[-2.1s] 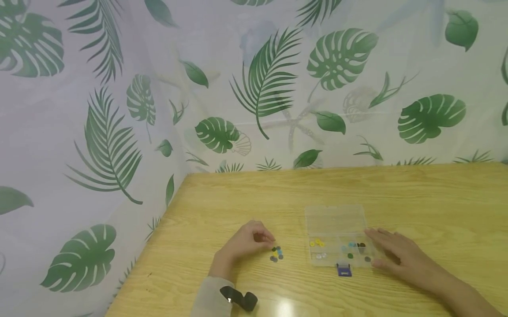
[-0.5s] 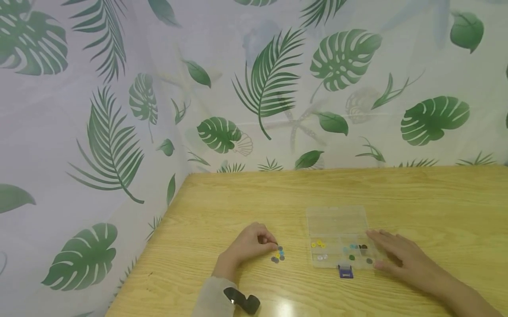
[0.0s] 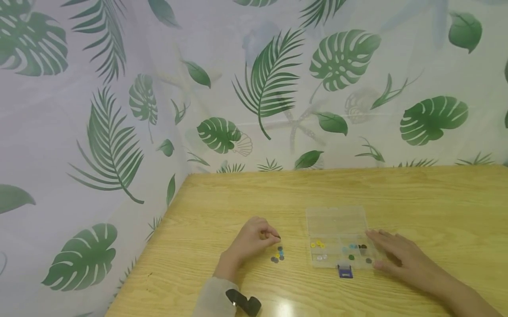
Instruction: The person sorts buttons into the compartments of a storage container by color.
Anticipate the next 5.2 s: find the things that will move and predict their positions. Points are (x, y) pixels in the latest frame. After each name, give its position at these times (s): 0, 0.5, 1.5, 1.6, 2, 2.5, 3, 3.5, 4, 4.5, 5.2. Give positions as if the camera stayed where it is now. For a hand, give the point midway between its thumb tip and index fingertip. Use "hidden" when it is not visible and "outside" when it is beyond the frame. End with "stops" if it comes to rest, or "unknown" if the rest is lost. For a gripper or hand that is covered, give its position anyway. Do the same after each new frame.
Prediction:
dark green button: (279, 238) (289, 238) (337, 242) (342, 243) (352, 247) (349, 256) stops
left hand: (285, 232) (293, 233) (337, 236) (342, 237) (352, 242) (348, 245) (326, 245) (300, 242) (286, 240) (280, 249) (281, 250)

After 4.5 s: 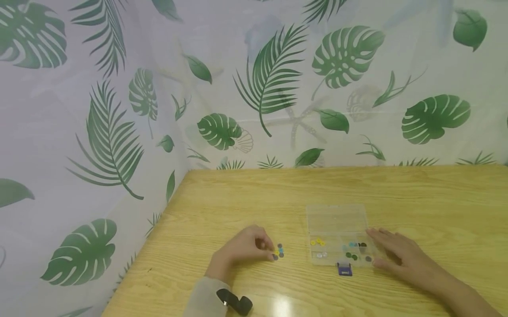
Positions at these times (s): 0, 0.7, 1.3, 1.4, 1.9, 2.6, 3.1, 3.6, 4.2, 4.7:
gray button: (274, 256) (274, 256) (274, 252) (274, 251) (281, 246) (302, 247) (323, 247) (344, 242) (370, 248) hidden
left hand: (280, 246) (281, 248) (280, 245) (280, 244) (287, 241) (306, 241) (324, 242) (343, 237) (366, 242) (366, 243)

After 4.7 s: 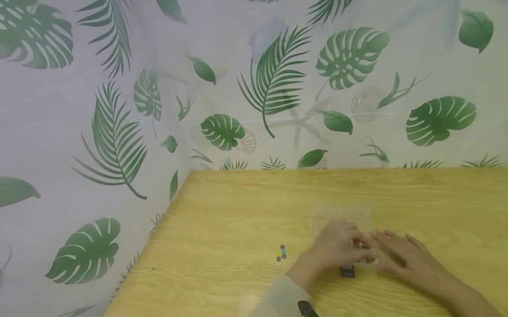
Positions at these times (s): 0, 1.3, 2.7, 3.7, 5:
light blue button: (283, 252) (283, 252) (283, 252) (291, 260) (314, 242)
left hand: (370, 245) (313, 238) (290, 240) (297, 251) (316, 236)

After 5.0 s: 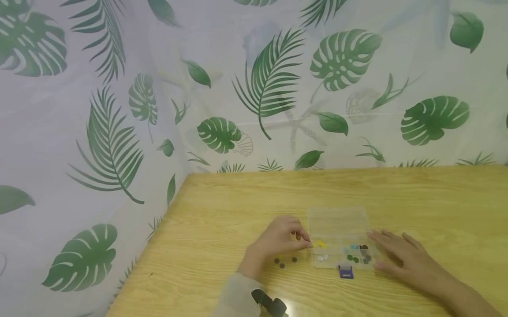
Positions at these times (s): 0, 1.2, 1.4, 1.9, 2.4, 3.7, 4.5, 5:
light blue button: (310, 243) (349, 240) (348, 249) stops
gray button: (294, 260) (294, 260) (294, 260) (294, 260) (294, 260) (295, 260) (295, 257) (298, 248)
left hand: (313, 237) (347, 232) (347, 232) (334, 230) (315, 232) (301, 252) (299, 250) (301, 242)

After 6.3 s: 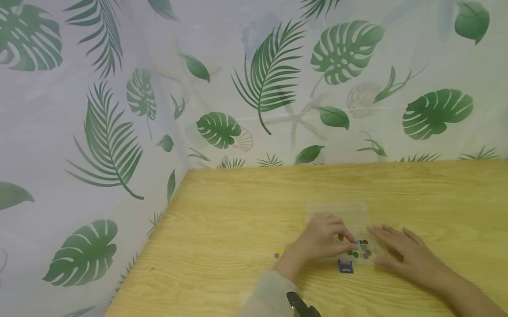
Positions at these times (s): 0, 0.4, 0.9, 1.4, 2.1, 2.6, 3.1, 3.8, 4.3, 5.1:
gray button: (355, 244) (369, 245) hidden hidden hidden hidden hidden hidden hidden hidden
gray button: (282, 261) (282, 261) (282, 261) (282, 261) (282, 261) (282, 261) (283, 260) (286, 256) (292, 249) (324, 247)
left hand: (354, 238) (366, 238) (356, 235) (329, 234) (301, 234) (291, 247) (289, 252) (291, 249) (296, 243) (324, 241)

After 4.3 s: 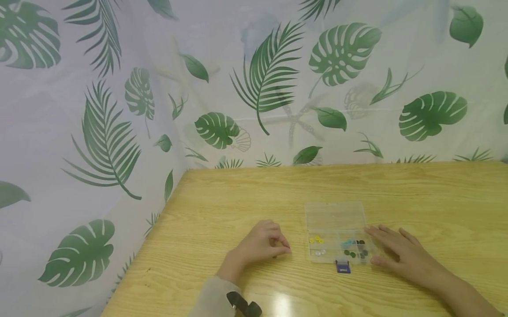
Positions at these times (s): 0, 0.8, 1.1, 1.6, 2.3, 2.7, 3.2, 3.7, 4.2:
gray button: (290, 249) (321, 246) (335, 247) (361, 246) hidden hidden hidden hidden hidden
left hand: (294, 243) (322, 241) (335, 242) (358, 241) (362, 242) (347, 243) (322, 244) (299, 242) (283, 246)

